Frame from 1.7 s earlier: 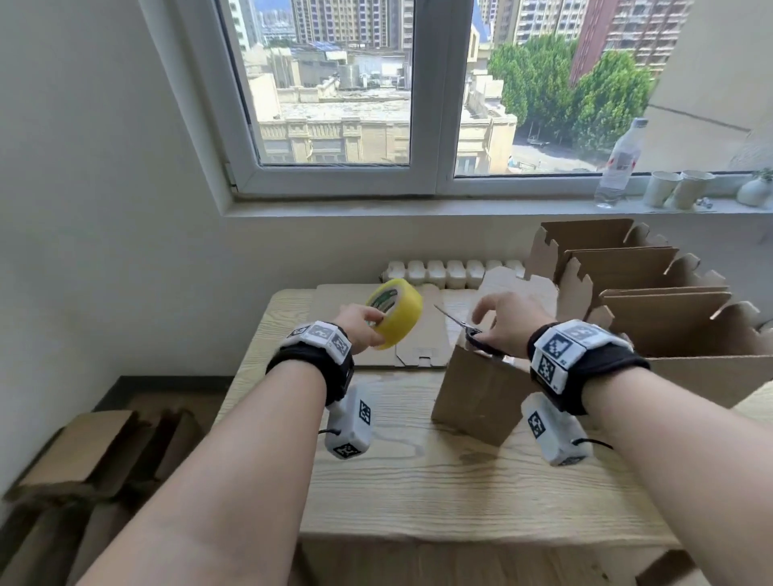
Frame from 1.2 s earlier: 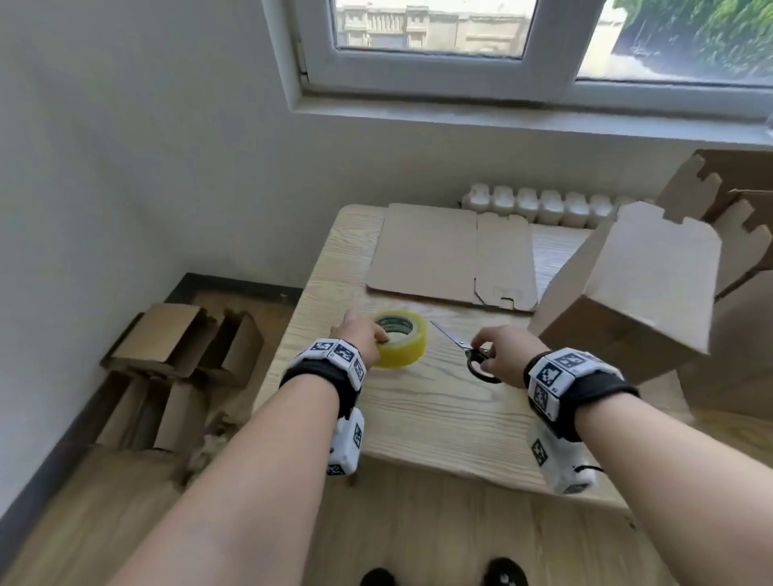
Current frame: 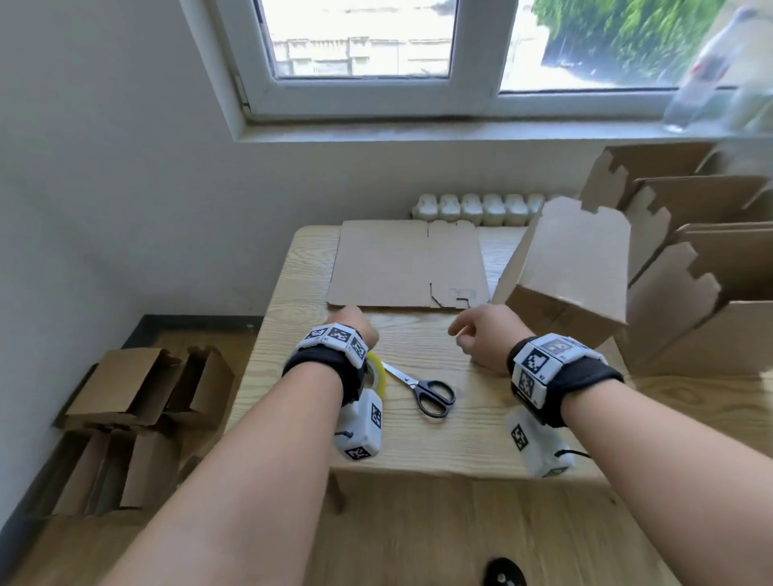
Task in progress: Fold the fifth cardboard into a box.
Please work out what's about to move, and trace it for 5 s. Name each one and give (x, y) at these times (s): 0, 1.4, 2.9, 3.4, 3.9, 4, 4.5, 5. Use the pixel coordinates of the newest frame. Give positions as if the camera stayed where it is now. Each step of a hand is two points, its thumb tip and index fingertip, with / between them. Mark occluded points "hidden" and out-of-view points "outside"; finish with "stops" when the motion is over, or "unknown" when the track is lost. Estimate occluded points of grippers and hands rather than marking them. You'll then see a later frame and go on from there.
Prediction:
brown cardboard box: (565, 275) (592, 268) (568, 208) stops
left hand: (362, 339)/(362, 346) (574, 302)/(532, 271) (501, 254)/(485, 225) (387, 281)/(378, 267) (353, 284)/(336, 269) (351, 280)/(335, 269) (356, 281)/(330, 280) (356, 271)/(326, 257)
right hand: (465, 331)/(448, 334) (643, 259)/(663, 229) (582, 221)/(566, 228) (480, 267)/(473, 270) (468, 293)/(481, 280) (469, 293)/(485, 279) (473, 300)/(489, 290) (477, 289)/(504, 276)

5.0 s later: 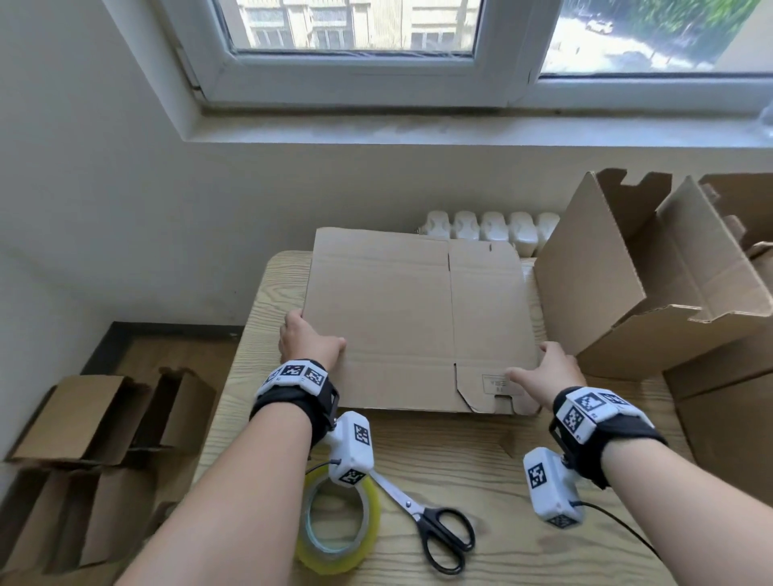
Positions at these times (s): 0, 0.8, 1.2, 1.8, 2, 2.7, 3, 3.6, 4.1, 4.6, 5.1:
foldable brown cardboard box: (417, 321) (453, 329) (470, 355) (545, 416) (562, 454) (581, 499) (539, 458) (537, 420) (561, 453) (606, 498) (609, 506)
left hand: (343, 340)/(303, 315) (297, 355)/(311, 319) (294, 373)/(316, 356) (468, 296)/(355, 270) (504, 318)/(365, 305) (514, 372)/(411, 343) (430, 394)/(392, 355) (397, 385)/(374, 396) (403, 410)/(401, 423) (465, 452)/(452, 447) (483, 425)/(477, 407)
right hand: (508, 370)/(543, 347) (552, 345)/(586, 287) (586, 304)/(601, 226) (655, 344)/(628, 312) (640, 391)/(631, 364) (589, 463)/(589, 389) (631, 432)/(578, 336) (671, 424)/(637, 398) (761, 418)/(742, 362) outside outside/(752, 420)

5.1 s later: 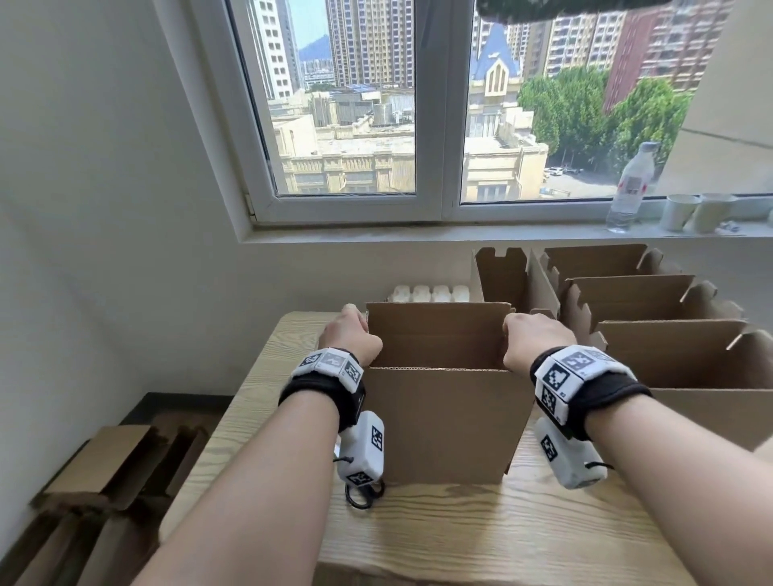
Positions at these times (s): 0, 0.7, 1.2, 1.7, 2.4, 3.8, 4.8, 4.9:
foldable brown cardboard box: (442, 393) (435, 384) (433, 379) (441, 376) (438, 374) (443, 375) (393, 333) (399, 345)
left hand: (369, 340)/(365, 330) (378, 368)/(379, 330) (385, 371)/(379, 329) (415, 352)/(382, 325) (351, 398)/(362, 394) (367, 427)/(367, 405) (302, 285)/(325, 316) (302, 298)/(326, 318)
right hand: (519, 352)/(510, 341) (509, 338)/(511, 311) (474, 349)/(485, 349) (496, 332)/(512, 341) (514, 409)/(514, 361) (503, 384)/(504, 362) (476, 273)/(455, 309) (478, 267)/(459, 313)

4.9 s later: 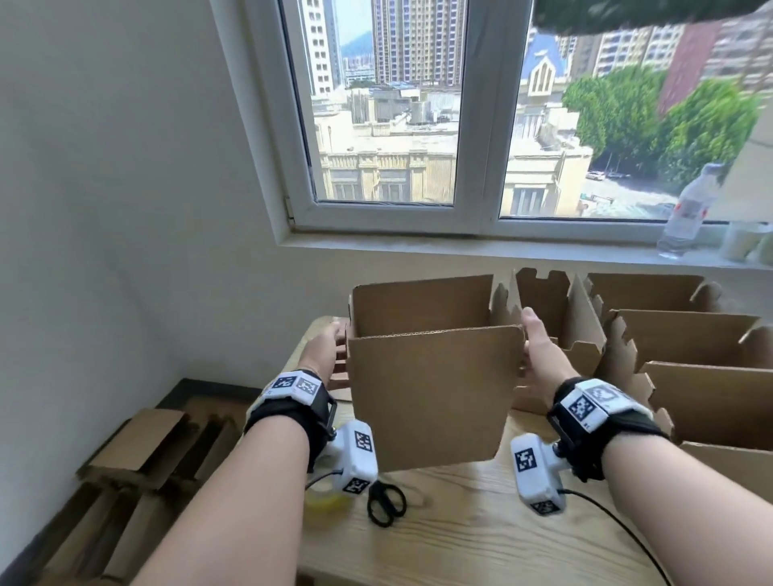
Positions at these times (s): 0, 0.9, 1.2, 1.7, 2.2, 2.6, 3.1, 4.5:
foldable brown cardboard box: (432, 372) (476, 409) (479, 411) (468, 415) (466, 415) (469, 409) (465, 413) (466, 427)
left hand: (339, 317)/(362, 339) (410, 377)/(398, 348) (423, 395)/(402, 349) (413, 404)/(409, 352) (405, 403)/(412, 375) (421, 402)/(407, 368) (417, 383)/(404, 379) (417, 374)/(423, 345)
right hand: (521, 301)/(496, 343) (540, 383)/(540, 393) (562, 353)/(545, 376) (541, 388)/(533, 364) (536, 407)/(524, 382) (574, 408)/(531, 385) (521, 395)/(532, 391) (505, 384)/(497, 361)

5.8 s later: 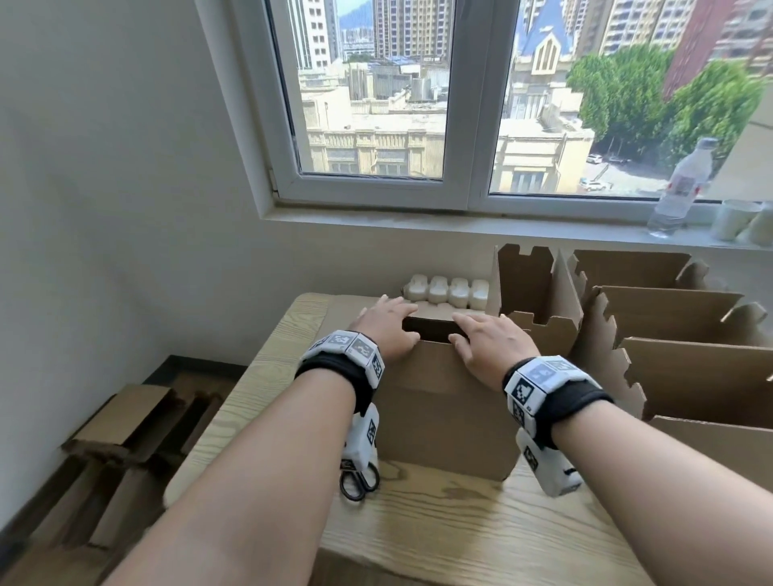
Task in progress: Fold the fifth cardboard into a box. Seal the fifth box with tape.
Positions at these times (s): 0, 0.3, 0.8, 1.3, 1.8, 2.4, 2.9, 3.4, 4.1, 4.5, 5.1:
yellow tape roll: (308, 464) (308, 464) (308, 464) (307, 445) (287, 426) (300, 395) (301, 394) (311, 398) (318, 399) (319, 404) (304, 393)
foldable brown cardboard box: (441, 393) (448, 393) (523, 384) stops
left hand: (415, 330)/(417, 301) (350, 312)/(361, 294) (254, 361)/(264, 355) (241, 432)/(254, 425) (237, 437)/(263, 390) (272, 393)/(283, 382) (273, 394)/(280, 389) (288, 391)/(301, 361) (294, 392)/(305, 365) (290, 395)/(302, 371) (283, 391)/(290, 375)
right hand: (452, 332)/(456, 321) (406, 312)/(408, 302) (299, 368)/(294, 366) (274, 477)/(290, 455) (277, 426)/(276, 434) (287, 375)/(286, 380) (275, 376)/(292, 381) (304, 381)/(295, 393) (305, 388)/(317, 389) (314, 381)/(319, 388) (291, 408)/(283, 386)

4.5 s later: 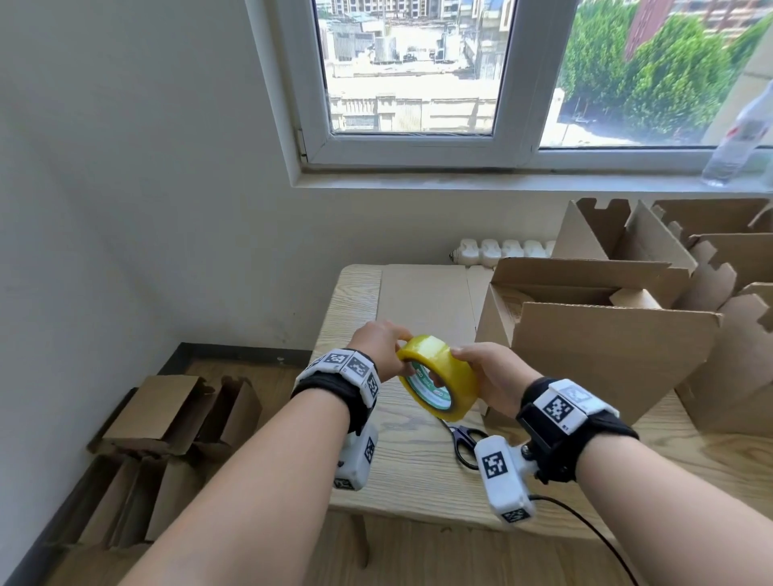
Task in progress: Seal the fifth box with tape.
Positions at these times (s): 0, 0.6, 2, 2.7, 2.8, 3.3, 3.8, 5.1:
yellow tape roll: (436, 376) (423, 366) (438, 364) (434, 368) (433, 368) (429, 358) (431, 352) (445, 299)
foldable brown cardboard box: (592, 341) (592, 341) (592, 341) (592, 341) (592, 341) (592, 341) (592, 341) (542, 353)
left hand: (413, 369)/(415, 343) (403, 366)/(404, 348) (409, 343)/(414, 332) (415, 356)/(412, 342) (414, 356)/(412, 344) (408, 345)/(403, 344) (412, 330)/(406, 321) (434, 238)/(431, 236)
right hand: (449, 352)/(442, 359) (444, 381)/(420, 359) (431, 360)/(437, 361) (430, 365)/(432, 363) (430, 366)/(429, 358) (421, 354)/(420, 345) (426, 342)/(425, 342) (536, 288)/(518, 252)

